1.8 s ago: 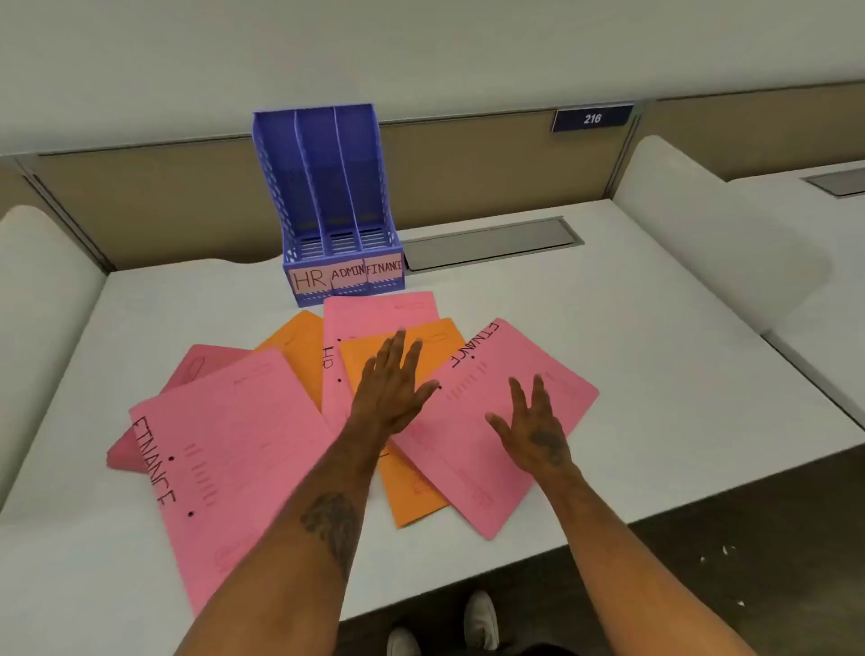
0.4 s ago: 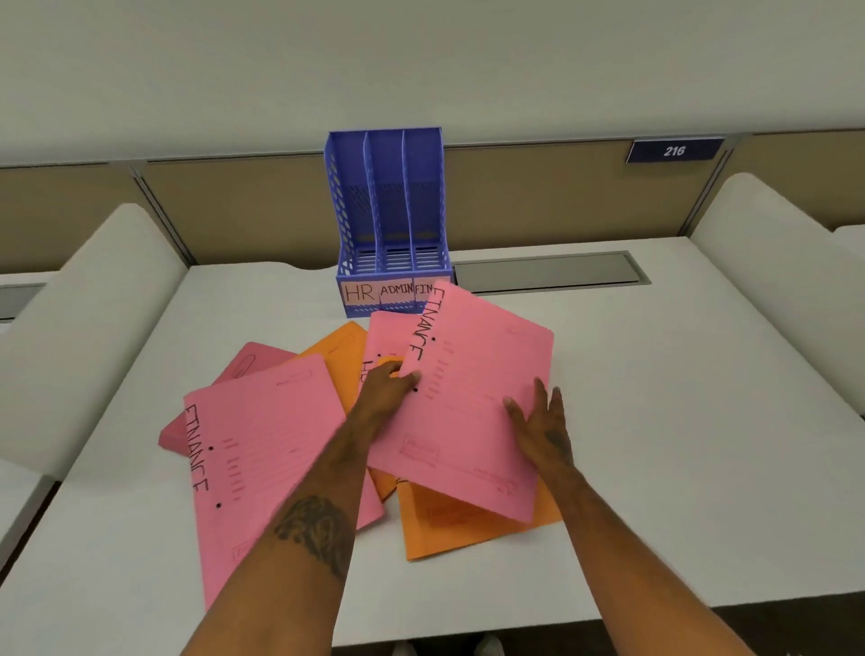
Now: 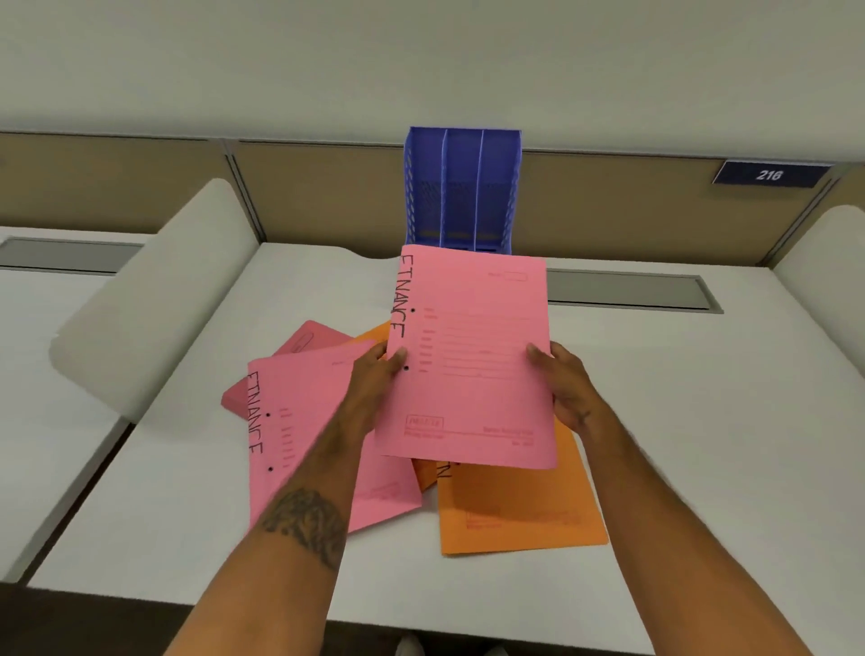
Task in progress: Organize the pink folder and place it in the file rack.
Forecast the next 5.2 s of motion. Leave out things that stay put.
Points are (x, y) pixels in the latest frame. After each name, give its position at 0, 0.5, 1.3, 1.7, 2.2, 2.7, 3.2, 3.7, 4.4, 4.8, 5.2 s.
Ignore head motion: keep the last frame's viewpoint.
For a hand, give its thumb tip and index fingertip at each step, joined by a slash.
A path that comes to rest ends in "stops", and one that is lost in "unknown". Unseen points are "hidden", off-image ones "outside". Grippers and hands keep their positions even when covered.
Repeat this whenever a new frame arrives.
pink FINANCE folder: (470, 354) (479, 363) (480, 368) (480, 362) (521, 416) hidden hidden hidden hidden hidden hidden
pink FINANCE folder: (318, 433) (334, 437) (274, 360) (349, 320) (433, 371) (478, 379) (640, 426) (728, 474) (734, 478) (745, 470) (745, 470)
left hand: (404, 351)/(409, 343) (304, 393)/(270, 399) (220, 329)/(215, 327) (281, 284)/(292, 292) (361, 337)/(379, 340) (412, 338)/(428, 332) (579, 389)/(590, 378) (678, 442)/(677, 430) (658, 422)/(616, 400) (513, 427)/(473, 389) (476, 455)/(446, 410)
right hand: (525, 347)/(525, 344) (529, 349)/(530, 342) (536, 351)/(536, 342) (522, 348)/(522, 339) (515, 346)/(494, 357) (549, 354)/(536, 358) (723, 410)/(715, 404) (838, 464)/(816, 459) (796, 452)/(802, 442) (591, 416)/(611, 391) (519, 462)/(548, 433)

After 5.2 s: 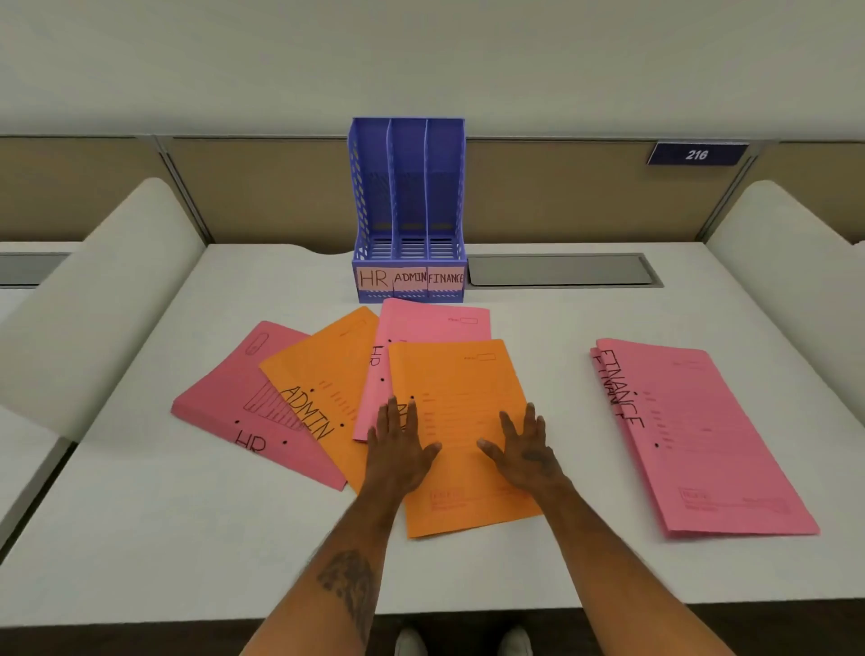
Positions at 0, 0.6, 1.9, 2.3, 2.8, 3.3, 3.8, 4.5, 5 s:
orange ADMIN folder: (462, 433) (467, 428) (455, 362) (456, 368) (440, 353) (438, 353) (495, 423) hidden hidden
orange ADMIN folder: (328, 390) (328, 390) (333, 393) (342, 386) (271, 353) (296, 307) (399, 357) (483, 405) (524, 430)
left hand: (438, 439)/(406, 399) (434, 409)/(414, 395) (327, 395)/(294, 417) (318, 389)/(317, 394) (202, 306)/(207, 309) (190, 251)/(208, 253) (302, 307)/(321, 303) (406, 344)/(423, 346) (457, 394)/(468, 399)
right hand: (480, 442)/(507, 412) (489, 441)/(510, 423) (506, 344)/(509, 333) (506, 350)/(509, 342) (493, 333)/(495, 326) (472, 327)/(477, 316) (473, 329)/(470, 315) (546, 373)/(547, 374) (590, 404)/(593, 396)

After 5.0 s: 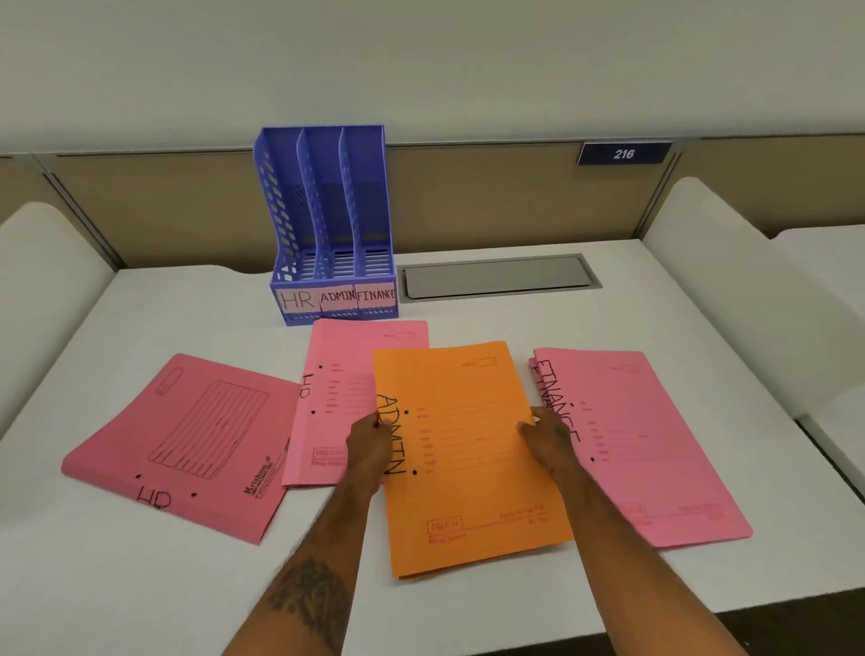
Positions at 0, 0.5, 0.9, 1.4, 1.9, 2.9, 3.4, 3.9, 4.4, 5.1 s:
orange ADMIN folder: (462, 453) (468, 461) (447, 466) stops
light pink HR folder: (349, 395) (349, 395) (349, 395) (351, 399) (325, 387) (239, 311) (280, 323) (272, 333) (265, 331) (289, 312)
dark pink HR folder: (196, 440) (196, 440) (196, 440) (196, 440) (196, 440) (196, 440) (196, 440) (201, 446) (191, 419) (220, 300)
left hand: (385, 424)/(397, 428) (391, 436)/(403, 437) (340, 414)/(321, 406) (329, 420)/(300, 409) (302, 388)/(302, 385) (197, 334)/(198, 315) (169, 408)/(150, 455) (196, 463)/(138, 505) (123, 411)/(104, 406) (80, 273)/(91, 257)
right hand: (524, 422)/(528, 412) (527, 436)/(532, 429) (428, 430)/(454, 396) (418, 453)/(443, 416) (412, 452)/(444, 414) (330, 297)/(333, 291) (356, 318)/(355, 302) (348, 325)/(349, 312) (349, 322)/(350, 309) (319, 310)/(320, 304)

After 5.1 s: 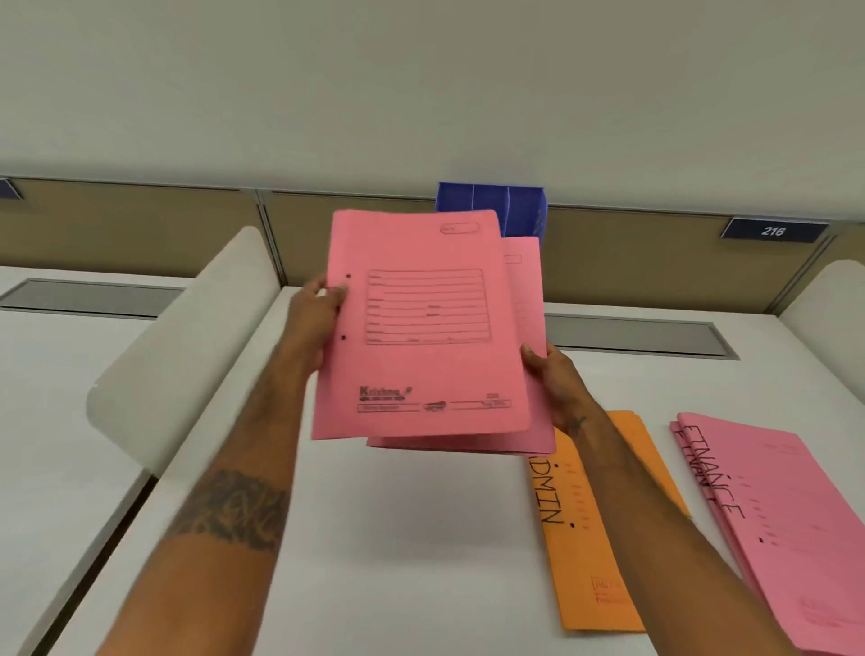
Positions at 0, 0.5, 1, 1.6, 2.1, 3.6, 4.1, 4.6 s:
light pink HR folder: (527, 345) hidden hidden hidden hidden (449, 482) stops
dark pink HR folder: (422, 325) (461, 376) (436, 459) (445, 497) (445, 496) (495, 280) (472, 233) (460, 189)
left hand: (343, 290)/(345, 278) (406, 348)/(405, 335) (398, 419)/(377, 394) (407, 467)/(385, 454) (412, 495)/(383, 474) (488, 332)/(469, 294) (469, 287)/(441, 253) (416, 250)/(411, 201)
right hand: (518, 346)/(512, 340) (549, 361)/(513, 385) (486, 457)/(494, 439) (499, 500)/(514, 479) (494, 494)/(512, 476) (476, 174)/(513, 158) (480, 127)/(502, 111) (460, 111)/(482, 100)

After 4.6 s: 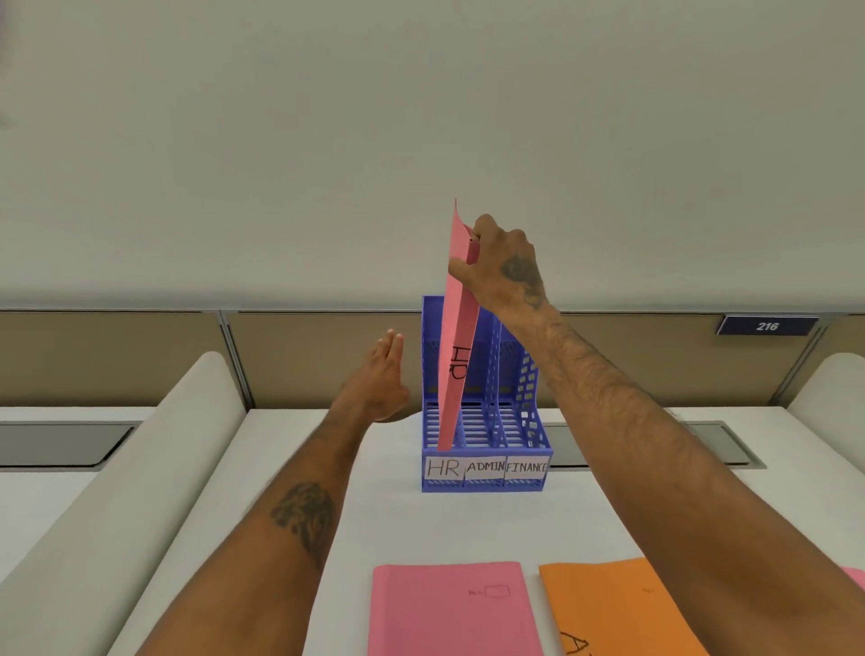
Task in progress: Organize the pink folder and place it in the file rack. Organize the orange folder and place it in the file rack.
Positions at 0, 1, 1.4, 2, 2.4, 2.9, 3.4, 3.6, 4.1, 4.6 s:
light pink HR folder: (453, 615) (453, 615) (453, 615) (453, 615) (453, 615) (453, 615) (453, 615) (453, 615) (453, 615) outside
dark pink HR folder: (457, 331) (440, 334) (440, 331) (432, 363) (430, 368) (437, 375) stops
left hand: (406, 387)/(397, 331) (420, 363)/(429, 311) (415, 362)/(430, 315) (414, 363)/(427, 313) (393, 370)/(407, 320) (386, 407)/(377, 356) (418, 542)/(388, 482) (429, 625)/(395, 553) outside outside
right hand: (453, 253)/(476, 239) (431, 271)/(452, 260) (429, 270)/(451, 262) (410, 342)/(437, 331) (406, 344)/(433, 324) (443, 385)/(473, 343) (488, 541)/(510, 497) (512, 627)/(524, 556) outside outside

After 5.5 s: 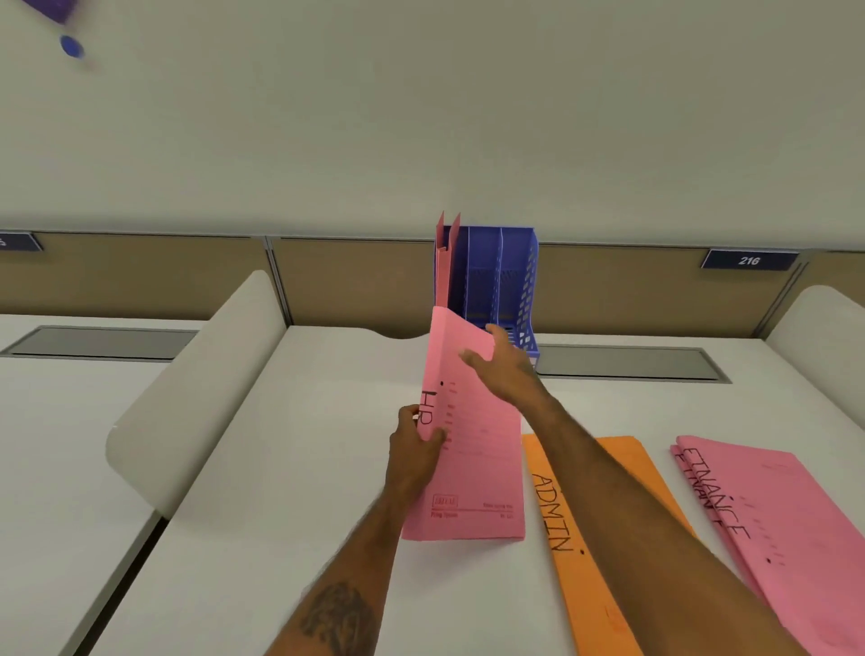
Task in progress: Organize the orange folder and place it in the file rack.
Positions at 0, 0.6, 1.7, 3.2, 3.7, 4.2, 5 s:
light pink HR folder: (469, 426) (479, 341) (475, 272) (448, 291) (454, 285) (467, 284) (467, 284)
left hand: (446, 424)/(428, 412) (478, 392)/(462, 389) (442, 288)/(431, 237) (435, 286)/(437, 235) (432, 299)/(425, 237) (446, 358)/(432, 308) (550, 454)/(515, 407)
right hand: (462, 348)/(491, 325) (465, 265)/(501, 247) (485, 160)/(488, 174) (447, 238)/(455, 249) (450, 244)/(463, 252) (485, 323)/(505, 301) (613, 442)/(612, 420)

